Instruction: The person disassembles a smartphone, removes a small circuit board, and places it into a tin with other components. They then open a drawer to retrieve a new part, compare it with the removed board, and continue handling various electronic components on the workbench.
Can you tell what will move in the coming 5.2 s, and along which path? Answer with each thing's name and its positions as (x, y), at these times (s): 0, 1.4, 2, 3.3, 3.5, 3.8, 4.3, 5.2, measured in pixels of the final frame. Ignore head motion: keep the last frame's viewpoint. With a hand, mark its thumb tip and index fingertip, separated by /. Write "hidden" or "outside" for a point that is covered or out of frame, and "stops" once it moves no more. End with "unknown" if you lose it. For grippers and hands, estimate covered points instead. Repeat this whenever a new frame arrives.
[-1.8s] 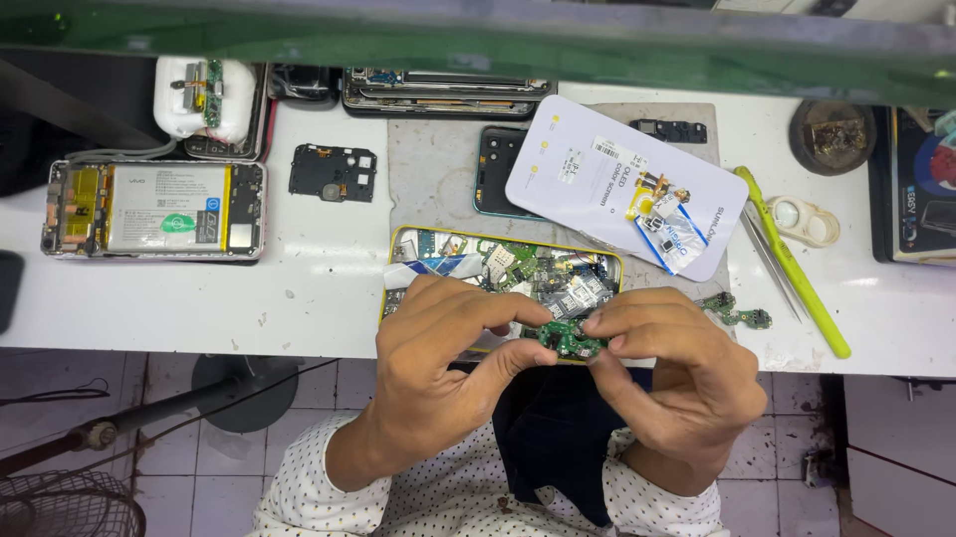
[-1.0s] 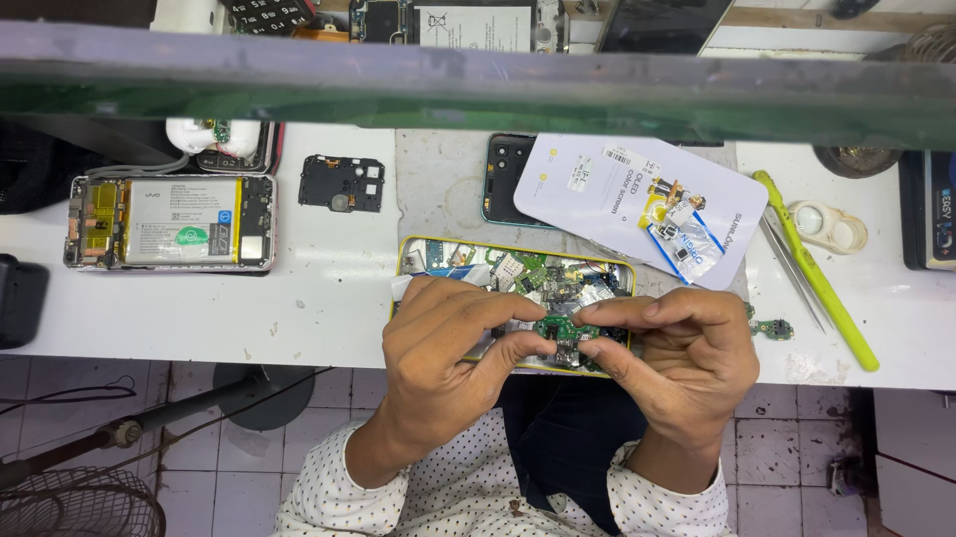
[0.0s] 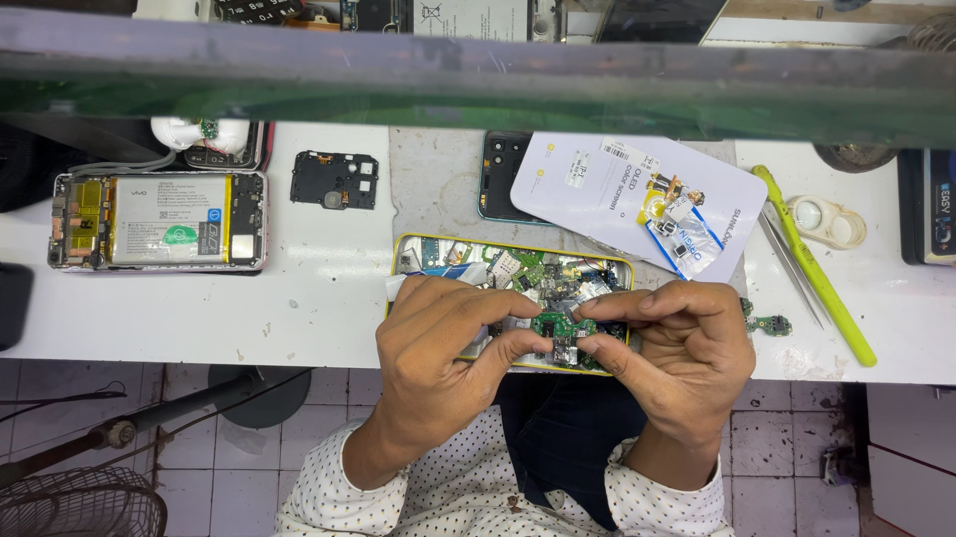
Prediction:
bright green charging circuit board: (563, 331) (563, 331) (559, 331) (589, 347) (580, 346) (568, 340) stops
small dark green circuit board: (769, 324) (769, 324) (769, 324) (759, 337) (823, 366) (640, 361) (596, 351) (591, 355)
left hand: (548, 340)/(529, 314) (549, 344)/(527, 317) (547, 343)/(522, 312) (572, 363)/(551, 331) (571, 366)/(546, 328) (567, 356)/(530, 324) (565, 360)/(524, 330) (564, 358)/(531, 332)
right hand: (597, 337)/(651, 303) (594, 342)/(651, 309) (584, 338)/(635, 309) (775, 347)/(792, 322) (826, 367)/(844, 338) (644, 368)/(654, 336) (603, 364)/(638, 323) (599, 362)/(641, 329)

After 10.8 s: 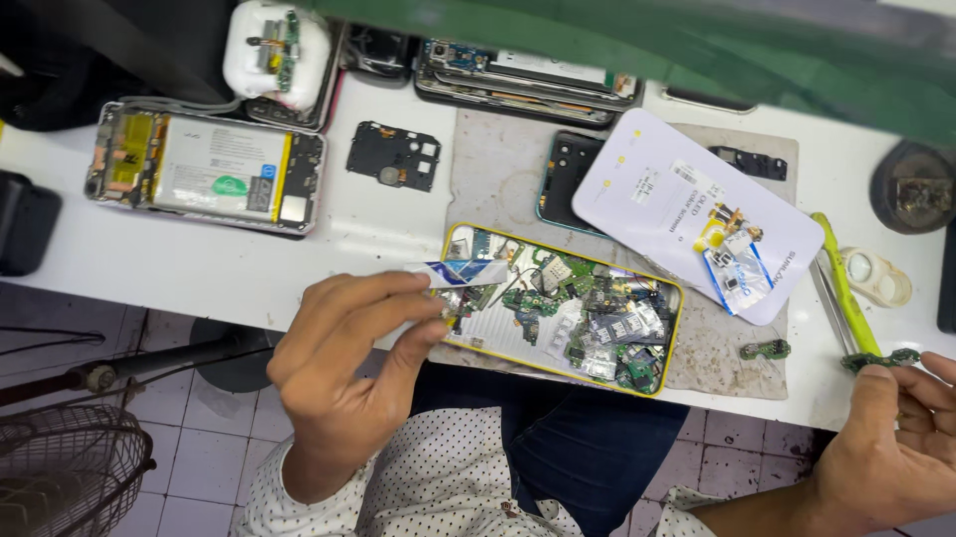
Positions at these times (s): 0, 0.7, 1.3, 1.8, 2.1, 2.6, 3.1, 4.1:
small dark green circuit board: (880, 359) (845, 348) (808, 336) stops
white and blue paper packet: (459, 273) (435, 252) (416, 244) (415, 245) (422, 246) (433, 244) (435, 244) (426, 246)
pile of small phone components: (587, 316) (587, 316) (531, 289) (528, 312) (559, 311) (533, 296) (563, 319) (558, 309)
left hand: (449, 316)/(429, 292) (402, 279)/(392, 231) (386, 274)/(375, 241) (385, 274)/(376, 245) (390, 276)/(381, 248) (391, 275)/(389, 251) (396, 276)/(390, 251) (406, 283)/(390, 243)
right hand: (861, 387)/(908, 370) (665, 319)/(685, 310) (489, 304)/(461, 274) (528, 302)/(486, 262) (599, 278)/(578, 247) (505, 307)/(488, 272) (574, 334)/(548, 308) (581, 326)/(524, 298)

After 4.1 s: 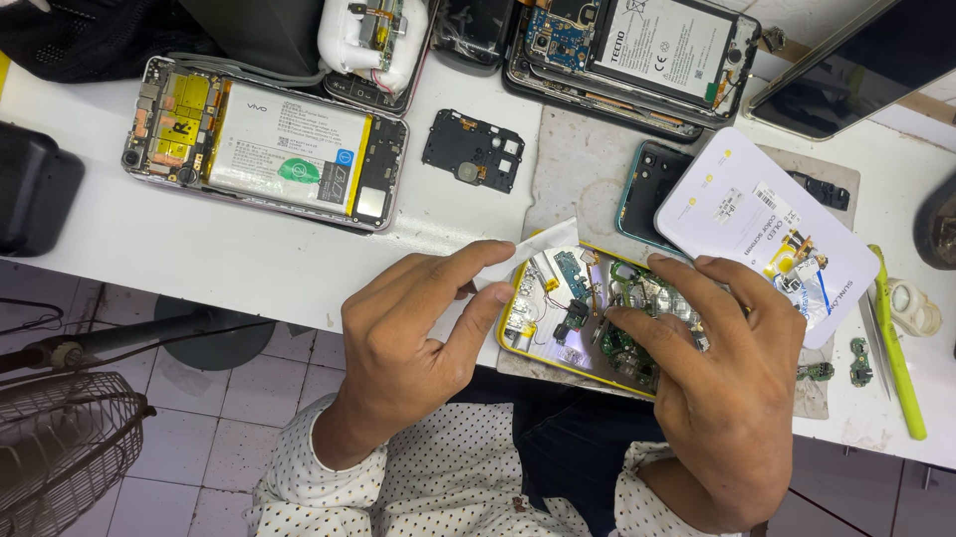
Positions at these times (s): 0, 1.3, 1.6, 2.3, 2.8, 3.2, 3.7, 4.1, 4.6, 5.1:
white and blue paper packet: (527, 251) (550, 264) (555, 276) (578, 295) (590, 292) stops
clear parts bag with blue stripes: (805, 292) (805, 292) (805, 292) (805, 292) (805, 292) (860, 306) (730, 311) stops
white tin lid with cartoon print: (766, 236) (766, 236) (766, 236) (766, 236) (766, 236) (766, 236) (766, 236) (766, 236) (771, 229) (846, 261)
pile of small phone components: (635, 321) (638, 326) (651, 330) (654, 326) (704, 341) stops
left hand: (510, 288)/(501, 246) (536, 334)/(520, 282) (539, 338)/(522, 285) (568, 363)/(559, 303) (646, 480)/(672, 345) (661, 475)/(682, 323) (652, 468)/(665, 320) (653, 469)/(657, 328) (624, 471)/(664, 306) (565, 410)/(587, 224)
right hand: (669, 341)/(620, 311) (637, 328)/(643, 305) (682, 325)/(690, 303) (697, 366)/(702, 341) (815, 308)/(853, 287) (803, 312)/(858, 270) (787, 294)/(808, 283) (777, 309)/(791, 290) (755, 316)/(794, 242) (832, 384)/(922, 283)

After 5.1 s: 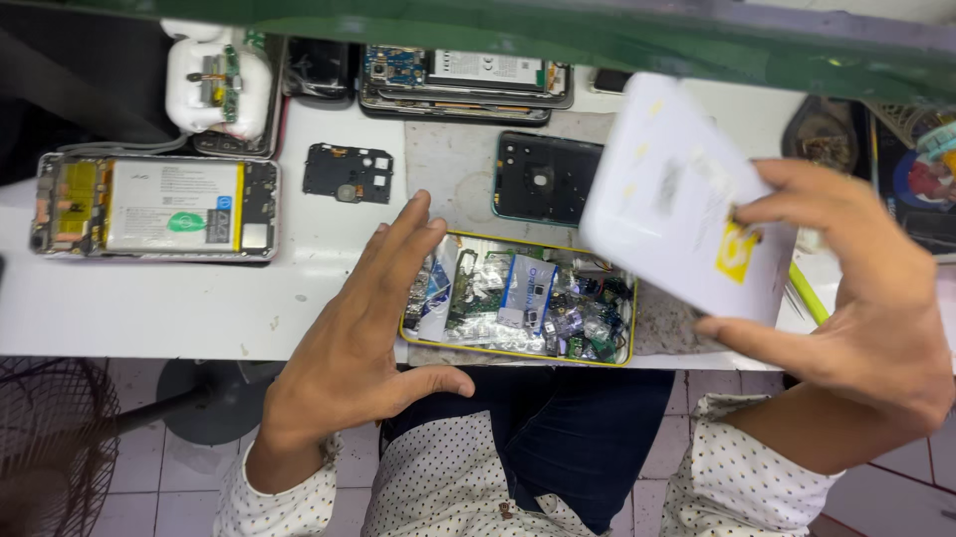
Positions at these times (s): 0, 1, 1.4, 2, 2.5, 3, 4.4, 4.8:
small dark green circuit board: (728, 314) (728, 314) (728, 314) (728, 314) (737, 323) (723, 277) hidden (729, 268)
white tin lid with cartoon print: (690, 209) (536, 294) stops
opened Tecno phone chassis: (466, 69) (466, 69) (466, 69) (466, 69) (466, 69) (466, 69) outside (515, 73)
white Tecno battery: (487, 67) (487, 67) (487, 67) (487, 67) (487, 67) (487, 67) outside (537, 69)
left hand: (475, 398)/(437, 221) (496, 389)/(466, 266) (500, 407)/(465, 275) (704, 515)/(710, 494) (582, 452)/(572, 432) (543, 430)/(534, 381) (455, 389)/(436, 230) (418, 381)/(391, 222)
right hand: (709, 326)/(752, 214) (612, 385)/(650, 343) (825, 335)/(841, 329) (816, 366)/(833, 363) (761, 328)/(773, 315) (741, 291)/(753, 281) (449, 82)/outside (500, 146)/outside

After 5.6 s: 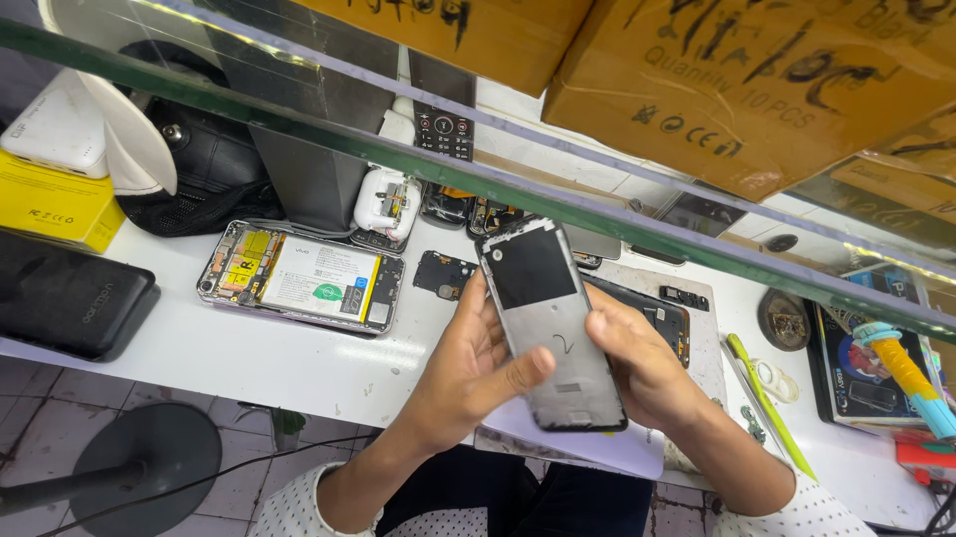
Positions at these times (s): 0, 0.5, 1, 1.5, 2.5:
opened Tecno phone chassis: (551, 325) (530, 322) (520, 329) (518, 326) (640, 318)
left hand: (541, 357)/(514, 261) (476, 281)/(544, 262) (471, 311)/(536, 270) (505, 360)/(538, 277) (568, 389)/(502, 265)
right hand: (592, 318)/(544, 300) (561, 339)/(581, 287) (570, 414)/(552, 382) (572, 414)/(569, 377) (705, 351)/(724, 346)

